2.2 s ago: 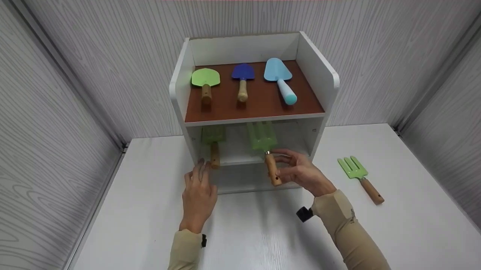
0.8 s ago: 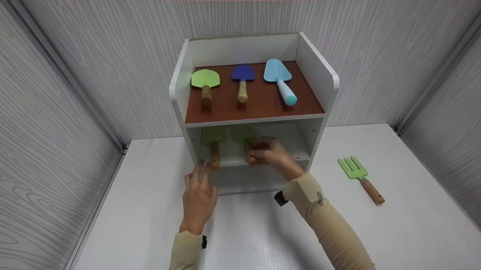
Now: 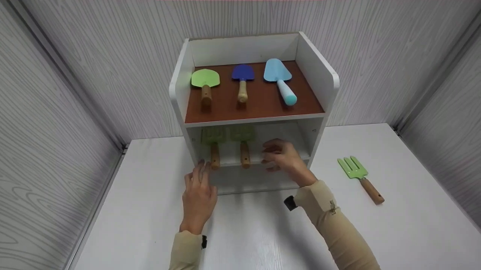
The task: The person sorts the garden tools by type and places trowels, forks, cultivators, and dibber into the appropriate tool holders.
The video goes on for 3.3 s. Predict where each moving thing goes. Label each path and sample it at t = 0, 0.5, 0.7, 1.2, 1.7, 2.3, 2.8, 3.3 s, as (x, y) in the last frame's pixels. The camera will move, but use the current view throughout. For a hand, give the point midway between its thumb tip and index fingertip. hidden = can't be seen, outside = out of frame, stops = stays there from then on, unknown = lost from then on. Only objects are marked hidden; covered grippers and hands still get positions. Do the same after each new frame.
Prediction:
right hand: (259, 147) (273, 154) (279, 156) (293, 158) (304, 163) (323, 164) (336, 165) (348, 167)

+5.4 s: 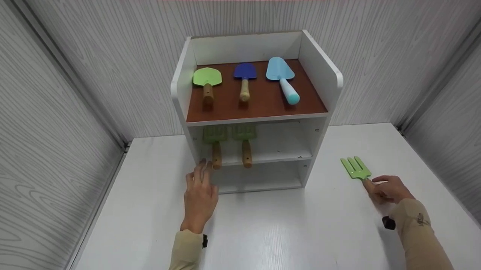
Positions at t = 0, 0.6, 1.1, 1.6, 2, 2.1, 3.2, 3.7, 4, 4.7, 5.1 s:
green garden fork with wooden handle: (365, 178) (364, 179) (358, 179) (352, 182) (351, 185) (350, 185) (338, 192) (336, 194) (327, 196) (302, 167) (295, 151)
right hand: (371, 182) (366, 180) (363, 182) (358, 187) (355, 190) (355, 190) (344, 197) (341, 201) (333, 201) (304, 174) (296, 157)

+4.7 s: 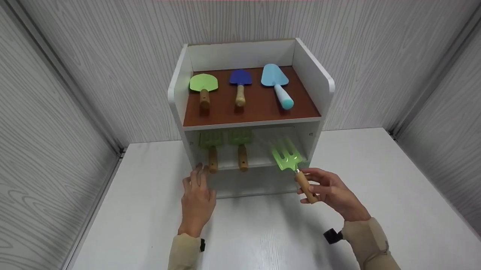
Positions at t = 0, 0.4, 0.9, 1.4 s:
green garden fork with wooden handle: (297, 170) (290, 155) (285, 147) (280, 145)
right hand: (299, 177) (291, 161) (287, 151) (279, 149)

